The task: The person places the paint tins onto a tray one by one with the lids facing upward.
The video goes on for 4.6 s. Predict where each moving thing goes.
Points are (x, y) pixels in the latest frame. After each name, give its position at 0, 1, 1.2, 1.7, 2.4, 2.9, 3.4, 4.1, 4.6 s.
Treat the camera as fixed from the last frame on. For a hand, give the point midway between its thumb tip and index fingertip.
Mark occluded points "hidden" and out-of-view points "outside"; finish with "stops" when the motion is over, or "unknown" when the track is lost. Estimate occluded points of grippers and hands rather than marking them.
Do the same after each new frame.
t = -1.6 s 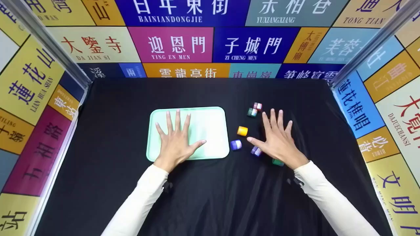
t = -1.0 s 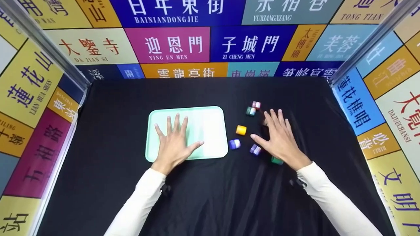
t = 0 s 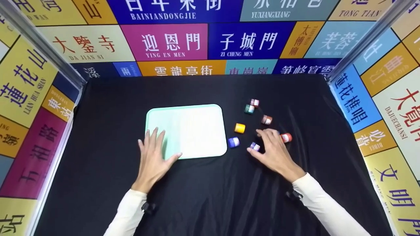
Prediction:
purple paint tin: (255, 147) (254, 147) (254, 148) (255, 147) (251, 140) (243, 134) (228, 133) (218, 125) (216, 118)
left hand: (177, 140) (161, 149) stops
right hand: (256, 137) (255, 144) (255, 145) (256, 145) (252, 138) (244, 133) (230, 131) (221, 123) (218, 115)

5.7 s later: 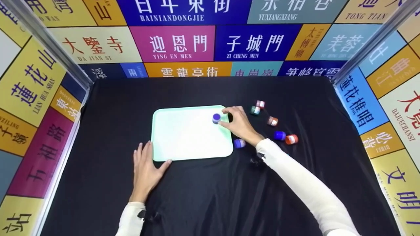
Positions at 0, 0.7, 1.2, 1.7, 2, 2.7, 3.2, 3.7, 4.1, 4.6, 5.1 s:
yellow paint tin: (247, 128) (247, 128) (246, 127) (246, 128) (245, 128) (234, 127) (226, 129) (218, 130) stops
right hand: (225, 115) (244, 122) (247, 125) (247, 127) (247, 127) (236, 125) (228, 127) (221, 128) (220, 129) (228, 129) (238, 136)

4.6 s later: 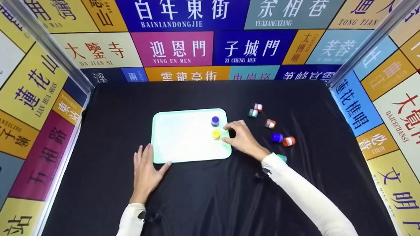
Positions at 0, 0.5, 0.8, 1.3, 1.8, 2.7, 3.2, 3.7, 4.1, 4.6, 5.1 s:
light blue paint tin: (238, 145) (238, 145) (238, 145) (238, 145) (238, 144) (234, 141) (223, 142) (208, 143) (197, 141) (190, 134) (187, 132)
right hand: (227, 132) (236, 139) (240, 141) (244, 143) (240, 143) (235, 139) (224, 141) (210, 141) (199, 139) (192, 132) (189, 130)

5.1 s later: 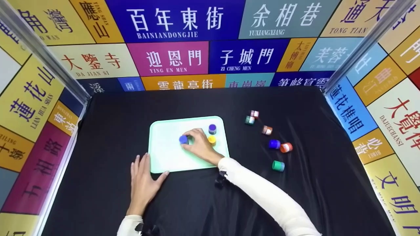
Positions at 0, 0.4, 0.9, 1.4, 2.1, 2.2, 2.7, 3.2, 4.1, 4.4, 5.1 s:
right hand: (186, 138) (183, 137) (184, 138) (193, 142) (217, 144) (221, 145) (243, 146) (260, 142) (271, 140) (276, 141) (279, 142)

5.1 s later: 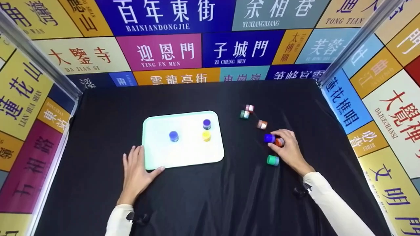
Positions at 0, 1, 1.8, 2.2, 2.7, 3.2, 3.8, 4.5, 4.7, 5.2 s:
dark blue paint tin: (270, 138) (267, 136) (250, 138) (240, 141) (224, 147) (211, 151) (194, 153) (181, 152) (177, 151) (172, 151)
right hand: (274, 136) (269, 132) (251, 135) (241, 139) (225, 144) (214, 149) (196, 150) (183, 149) (180, 149) (175, 149)

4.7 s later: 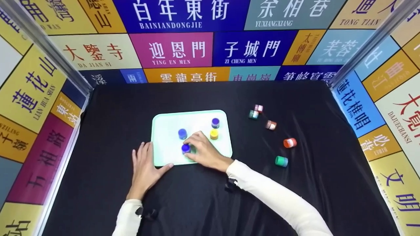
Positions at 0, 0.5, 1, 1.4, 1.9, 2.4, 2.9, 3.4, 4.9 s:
right hand: (189, 147) (184, 146) (181, 147) (181, 147) (198, 146) (217, 149) (231, 146) (253, 144) (279, 156)

